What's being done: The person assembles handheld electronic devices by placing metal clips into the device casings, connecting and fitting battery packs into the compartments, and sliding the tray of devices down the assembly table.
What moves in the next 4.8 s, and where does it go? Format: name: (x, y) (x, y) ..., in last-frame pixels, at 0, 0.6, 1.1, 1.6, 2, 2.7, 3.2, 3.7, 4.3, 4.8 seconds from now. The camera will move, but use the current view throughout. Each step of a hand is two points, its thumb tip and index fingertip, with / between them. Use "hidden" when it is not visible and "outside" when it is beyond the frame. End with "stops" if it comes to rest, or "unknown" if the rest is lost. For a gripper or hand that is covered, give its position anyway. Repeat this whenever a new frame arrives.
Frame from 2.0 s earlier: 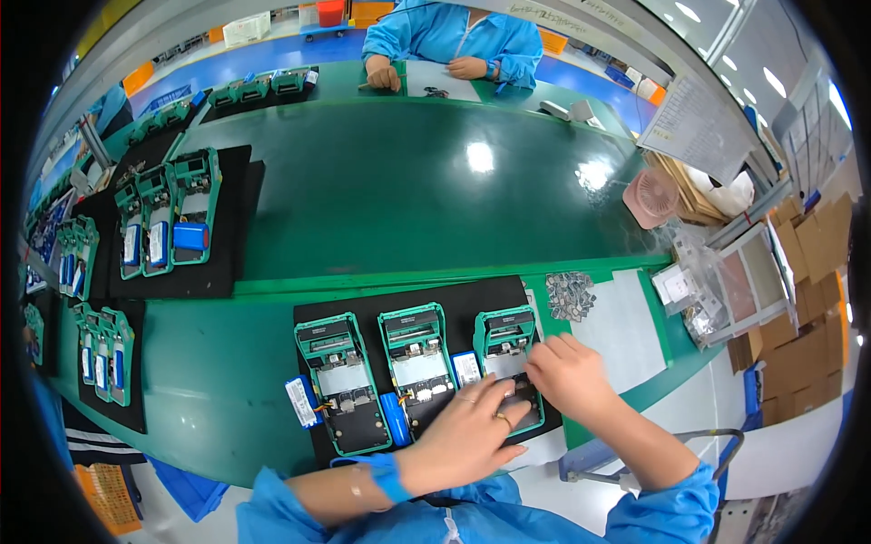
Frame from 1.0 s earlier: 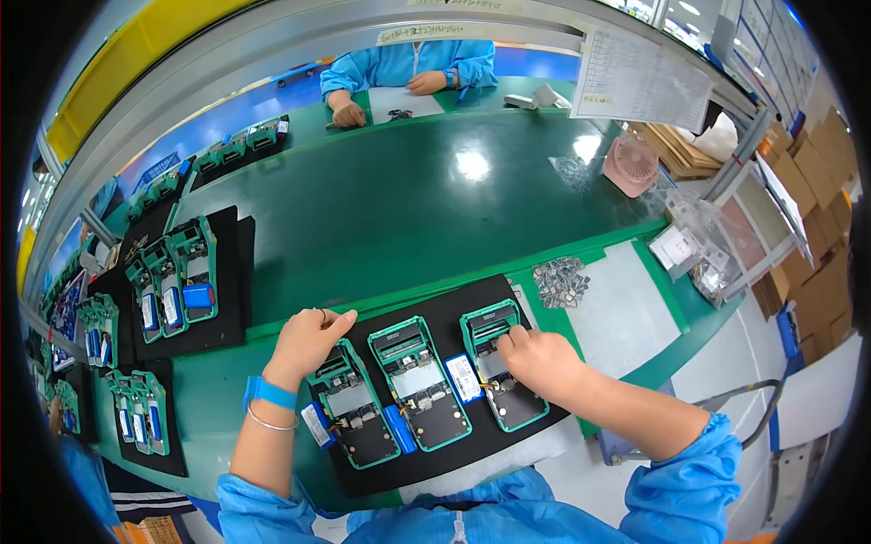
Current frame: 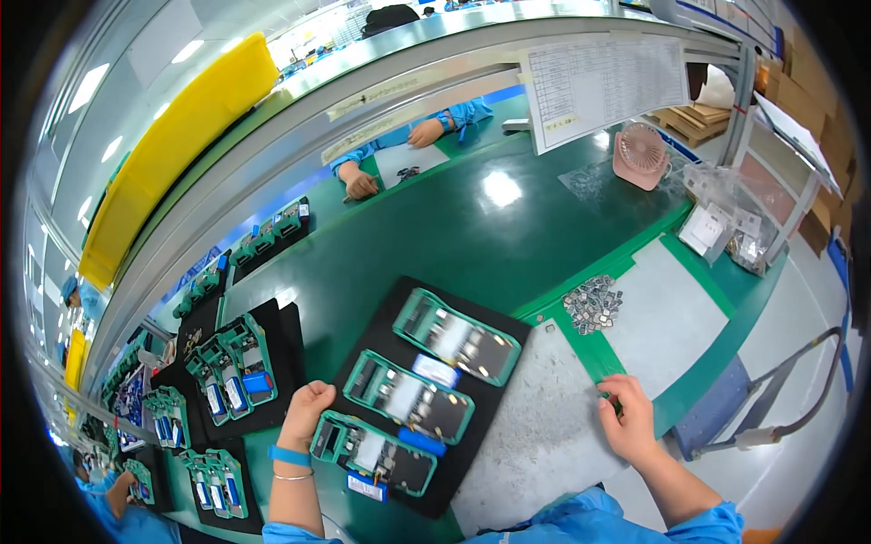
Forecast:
black foam tray of devices: (408, 394) (455, 198) stops
black foam tray of devices: (218, 484) (218, 484) (218, 484) (230, 478) (232, 482) (328, 488) (430, 450) (460, 437) stops
green device casing: hidden hidden (198, 485) (198, 485) (198, 485) (287, 501) (369, 469) (394, 449) (394, 449) (395, 457)
blue battery pack: hidden hidden (202, 498) (202, 498) (202, 498) (298, 516) (391, 488) (431, 471) (365, 496) (365, 496)
blue battery pack: hidden hidden (216, 497) (216, 497) (216, 497) (330, 502) (437, 466) (484, 442) stops
blue battery pack: hidden hidden (227, 490) (227, 490) (227, 490) (357, 476) (474, 424) (526, 398) stops
left hand: (336, 388)/(335, 397) (429, 298)/(439, 299) (261, 502)/(258, 498) (252, 518)/(264, 521) (269, 516)/(276, 517) (406, 521)/(431, 530) (418, 522)/(432, 517) (462, 489)/(439, 456) (383, 502)/(369, 478) (378, 431)/(377, 414)
right hand: (601, 403)/(603, 390) (609, 398)/(605, 389) (610, 391)/(609, 384) (601, 391)/(601, 384) (533, 406)/(531, 398) (387, 489)/(397, 465) (512, 430)/(512, 425) (545, 342)/(546, 333) (551, 346)/(554, 341) (562, 336)/(561, 336)

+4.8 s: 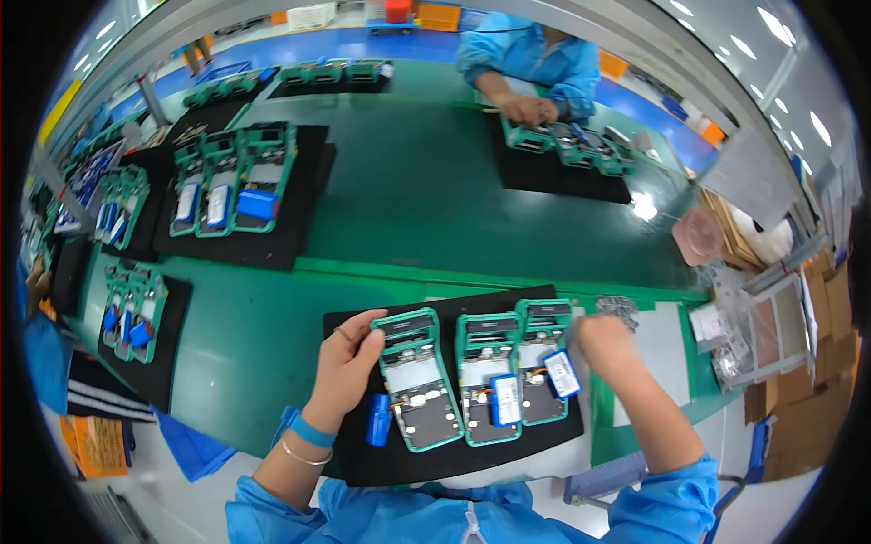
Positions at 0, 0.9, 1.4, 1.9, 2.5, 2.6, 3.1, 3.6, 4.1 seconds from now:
green device casing: (416, 379) (411, 383) (416, 380) (382, 384) (375, 378) stops
blue battery pack: (505, 400) (505, 400) (505, 400) (505, 400) (470, 409) (447, 417) (432, 398) hidden hidden
blue battery pack: (561, 374) (561, 374) (561, 374) (561, 374) (561, 374) (561, 374) (561, 374) (556, 382) (546, 406)
left hand: (380, 334)/(385, 313) (405, 339)/(404, 321) (397, 352)/(382, 313) (360, 357)/(355, 313) (476, 437)/(479, 406) (455, 444)/(451, 416) (484, 450)/(502, 408) (481, 449)/(495, 409) (484, 450)/(492, 413)
right hand: (591, 334)/(589, 333) (452, 382)/(437, 370) (448, 363)/(447, 360) (573, 306)/(578, 306) (580, 329)/(583, 333) (576, 331)/(580, 331) (582, 323)/(582, 324) (545, 353)/(543, 345) (560, 381)/(552, 381)

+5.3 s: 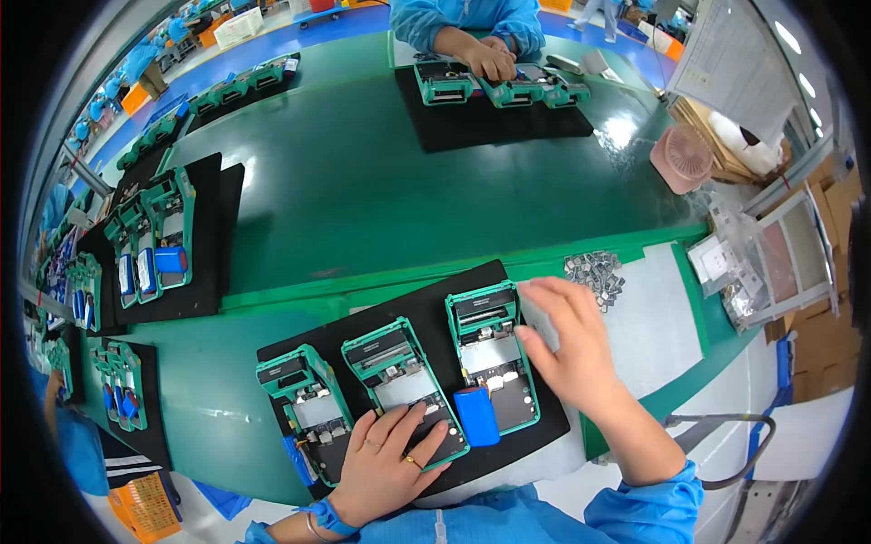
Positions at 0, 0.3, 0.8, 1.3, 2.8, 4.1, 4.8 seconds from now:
left hand: (441, 465)/(441, 430) (433, 472)/(433, 437) (442, 466)/(442, 431) (449, 466)/(444, 428) (450, 457)/(446, 422) (457, 464)/(450, 430) (460, 464)/(452, 427)
right hand: (517, 335)/(518, 296) (506, 331)/(507, 303) (461, 381)/(485, 383) (470, 377)/(484, 379) (466, 365)/(468, 354) (517, 365)/(511, 358) (454, 398)/(445, 389)

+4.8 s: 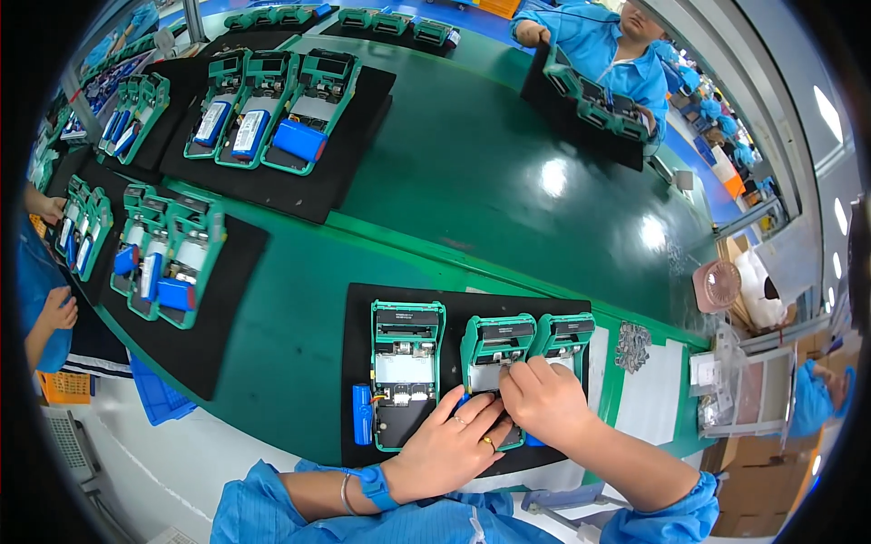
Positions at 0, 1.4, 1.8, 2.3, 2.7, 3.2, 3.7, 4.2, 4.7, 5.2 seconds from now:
black foam tray of devices: (470, 378) (470, 378) (470, 378) (470, 378) (470, 378) (470, 378) (470, 378) (452, 321) (510, 183) (614, 165)
green device casing: (406, 374) (406, 374) (406, 374) (406, 374) (406, 374) (406, 374) (406, 374) (391, 351) (505, 120) (594, 140)
green device casing: (133, 242) (133, 242) (133, 242) (133, 242) (133, 242) (133, 242) (133, 242) (133, 242) (133, 242) (150, 234)
blue battery pack: (362, 413) (362, 413) (362, 413) (362, 413) (362, 413) (362, 413) (362, 413) (366, 401) (537, 134) (553, 142)
blue battery pack: (463, 403) (463, 403) (463, 403) (463, 403) (463, 403) (463, 403) (463, 403) (452, 371) (564, 179) (610, 184)
blue battery pack: (535, 439) (535, 439) (535, 439) (535, 439) (535, 439) (535, 439) (535, 439) (533, 334) (591, 235) (673, 233)
blue battery pack: (150, 276) (150, 276) (150, 276) (150, 276) (150, 276) (150, 276) (150, 276) (150, 276) (150, 276) (170, 276)
left hand: (500, 454)/(507, 420) (531, 448)/(558, 416) (527, 441)/(553, 418) (536, 440)/(556, 418) (535, 441)/(559, 417) (536, 440)/(558, 415) (479, 309)/(470, 278) (409, 248)/(396, 260) (471, 187)/(473, 188) (178, 208)/(186, 201)
right hand: (517, 395)/(516, 385) (611, 366)/(615, 357) (593, 397)/(593, 390) (599, 393)/(600, 386) (566, 388)/(565, 369) (567, 376)/(574, 372) (534, 480)/(522, 477) (558, 417)/(551, 387) (572, 397)/(568, 383) (609, 369)/(611, 362)

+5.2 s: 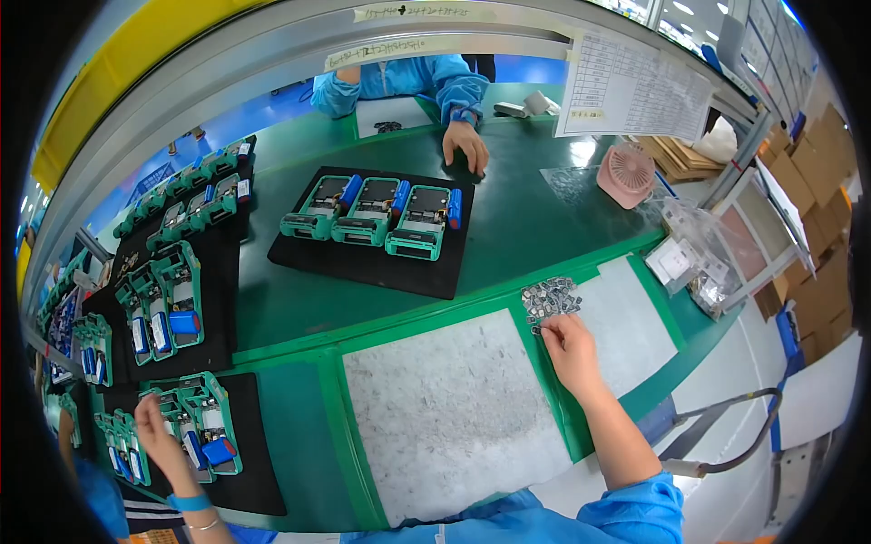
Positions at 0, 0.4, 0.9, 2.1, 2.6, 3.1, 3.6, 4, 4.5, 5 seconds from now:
black foam tray of devices: (204, 438) (205, 438) (201, 429) (426, 402) stops
green device casing: (163, 427) (163, 424) (156, 423) (363, 408) (374, 414) (364, 417) (365, 416) (348, 422) (331, 419) (331, 419)
blue battery pack: (170, 449) (171, 448) (161, 434) (383, 420) (343, 430) (305, 437) stops
blue battery pack: (195, 449) (196, 448) (185, 444) (434, 415) (434, 415) (434, 415) (434, 415) (434, 415) (450, 413) hidden
blue battery pack: (218, 450) (219, 449) (210, 446) hidden (488, 393) stops
left hand: (154, 404)/(157, 396) (152, 437)/(151, 441) (150, 431)/(152, 441) (398, 442)/(361, 399) (350, 391)/(330, 361) (347, 381)/(331, 352) (346, 383)/(327, 351) (319, 391)/(309, 363) (467, 439)/(459, 395) (447, 470)/(434, 432)
right hand: (545, 335)/(543, 329) (541, 335)/(543, 330) (576, 354)/(577, 351) (464, 396)/(457, 390) (404, 414)/(395, 406) (404, 413)/(392, 405) (394, 409)/(387, 402) (426, 369)/(423, 367) (532, 320)/(539, 318) (539, 312)/(537, 312)

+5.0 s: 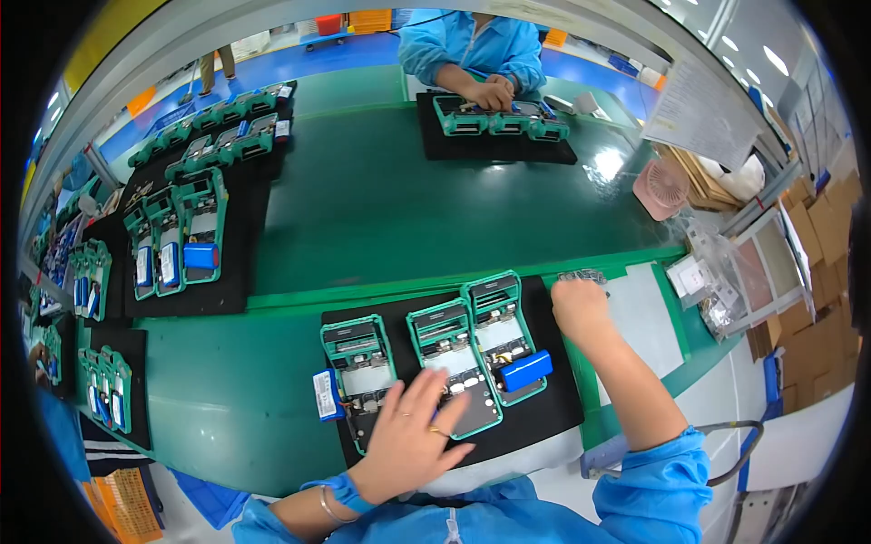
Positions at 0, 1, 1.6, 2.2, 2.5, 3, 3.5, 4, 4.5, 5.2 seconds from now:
green device casing: (363, 378) (363, 378) (363, 378) (363, 378) (363, 378) (363, 378) (363, 378) (363, 378) (363, 378) (360, 398)
blue battery pack: (327, 394) (327, 394) (327, 394) (327, 394) (327, 394) (327, 394) (327, 394) (327, 394) (327, 394) (328, 420)
blue battery pack: (525, 370) (525, 370) (525, 370) (528, 356) (480, 362) (483, 366) (483, 366) (483, 366) (483, 366) (475, 371)
left hand: (464, 447)/(460, 405) (474, 442)/(476, 397) (456, 447)/(459, 402) (526, 374)/(525, 326) (488, 379)/(493, 346) (536, 402)/(549, 367) (537, 409)/(546, 375) (540, 412)/(543, 387) (537, 412)/(541, 387) (394, 310)/(372, 318)
right hand: (567, 302)/(564, 302) (481, 369)/(480, 362) (559, 314)/(557, 308) (568, 320)/(566, 309) (566, 318)/(567, 311) (593, 353)/(594, 349) (595, 350)/(596, 348) (544, 358)/(542, 348) (541, 341)/(542, 335) (557, 371)/(563, 357)

